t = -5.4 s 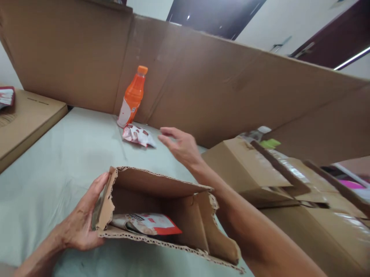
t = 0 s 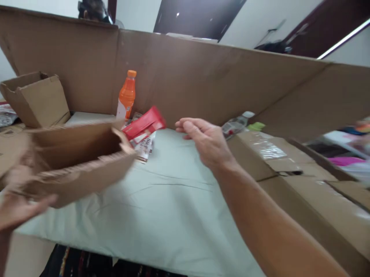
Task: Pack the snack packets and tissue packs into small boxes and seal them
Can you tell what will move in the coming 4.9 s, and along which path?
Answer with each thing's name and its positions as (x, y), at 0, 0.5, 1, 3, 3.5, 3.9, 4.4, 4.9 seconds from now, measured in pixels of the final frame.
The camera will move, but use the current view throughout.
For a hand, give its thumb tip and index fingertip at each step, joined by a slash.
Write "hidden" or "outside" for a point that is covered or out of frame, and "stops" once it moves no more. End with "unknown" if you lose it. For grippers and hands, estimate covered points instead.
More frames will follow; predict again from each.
small cardboard box: (318, 223) (309, 212) (248, 208) (78, 103) stops
small cardboard box: (266, 158) (266, 158) (266, 158) (266, 158) (267, 152) (261, 156) (240, 197) (214, 230)
red snack packet: (143, 125) (147, 127) (147, 127) (147, 127) (147, 127) (119, 133) (126, 134) (126, 134)
white Super Meal packet: hidden hidden hidden hidden hidden hidden (225, 179) (183, 209)
right hand: (179, 122)/(175, 123) (289, 179)/(299, 168) (282, 214)/(273, 209) (251, 190)/(243, 188) (301, 158)/(334, 158) (269, 151)/(273, 153) (259, 205)/(259, 210) (277, 268)/(239, 263)

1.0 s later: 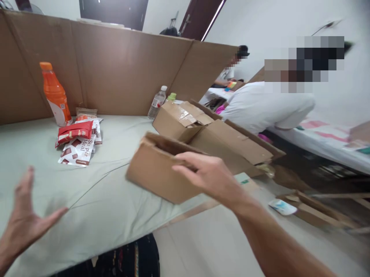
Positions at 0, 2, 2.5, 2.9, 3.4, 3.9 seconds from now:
small cardboard box: (165, 169) outside stops
small cardboard box: (176, 122) (176, 122) (174, 121) (173, 125) (150, 165) (132, 203)
red snack packet: (75, 132) (75, 132) (75, 132) (53, 144) (61, 143) (61, 143)
white Super Meal packet: hidden hidden hidden hidden (156, 152) (133, 190)
right hand: (174, 166)/(171, 165) (165, 155)/(164, 155) (189, 120)/(202, 115) (175, 121)/(178, 121) (161, 166)/(162, 170) (159, 213)/(143, 222)

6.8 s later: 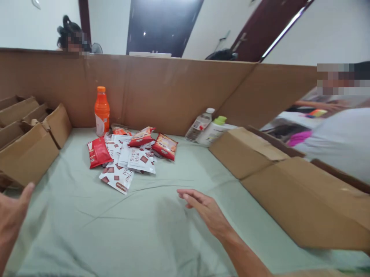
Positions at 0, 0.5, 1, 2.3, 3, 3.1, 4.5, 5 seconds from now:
small cardboard box: (306, 202) (306, 202) hidden (172, 259) (107, 201) (71, 176) hidden hidden
small cardboard box: (246, 151) (246, 151) (246, 151) (246, 151) (246, 151) (246, 151) (252, 142) (245, 157)
rice cracker bag: hidden hidden hidden (193, 228) (135, 139) stops
left hand: (39, 181)/outside (116, 174)/(110, 164) (114, 176)/(107, 163) outside/(114, 191) (66, 245)/(39, 194) (52, 212)/(2, 180) unknown
right hand: (183, 193)/(177, 193) (154, 178)/(151, 167) unknown

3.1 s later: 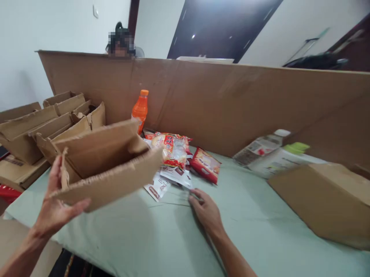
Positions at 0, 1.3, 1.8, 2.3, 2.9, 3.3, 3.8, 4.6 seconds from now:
small cardboard box: (324, 202) (350, 186) (331, 202) (304, 226) (185, 260) (182, 257) (184, 251) (186, 250)
right hand: (190, 194)/(189, 191) outside unknown

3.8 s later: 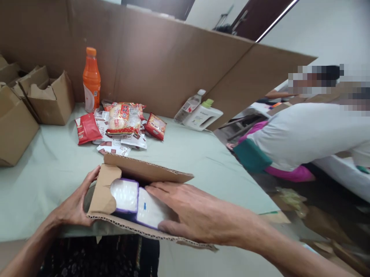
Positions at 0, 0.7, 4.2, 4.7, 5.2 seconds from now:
small cardboard box: (139, 200) (141, 198) (130, 189) (32, 130) (32, 130)
purple tissue pack: (153, 209) (157, 210) (164, 136) stops
purple tissue pack: (124, 196) (122, 195) (163, 154) stops
left hand: (101, 223)/(100, 166) (98, 226)/(100, 165) (81, 243)/(79, 178) (43, 172)/outside (70, 157)/(62, 144)
right hand: (161, 222)/(146, 199) (169, 223)/(161, 192) unknown

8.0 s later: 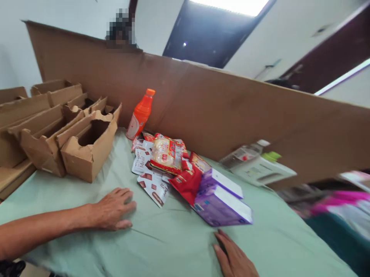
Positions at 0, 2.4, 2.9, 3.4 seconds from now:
small cardboard box: (90, 145) (90, 145) (101, 180) (128, 210)
left hand: (129, 231)/(137, 211) (97, 176)/(91, 144) (88, 193)/(98, 175) (71, 241)/(56, 191)

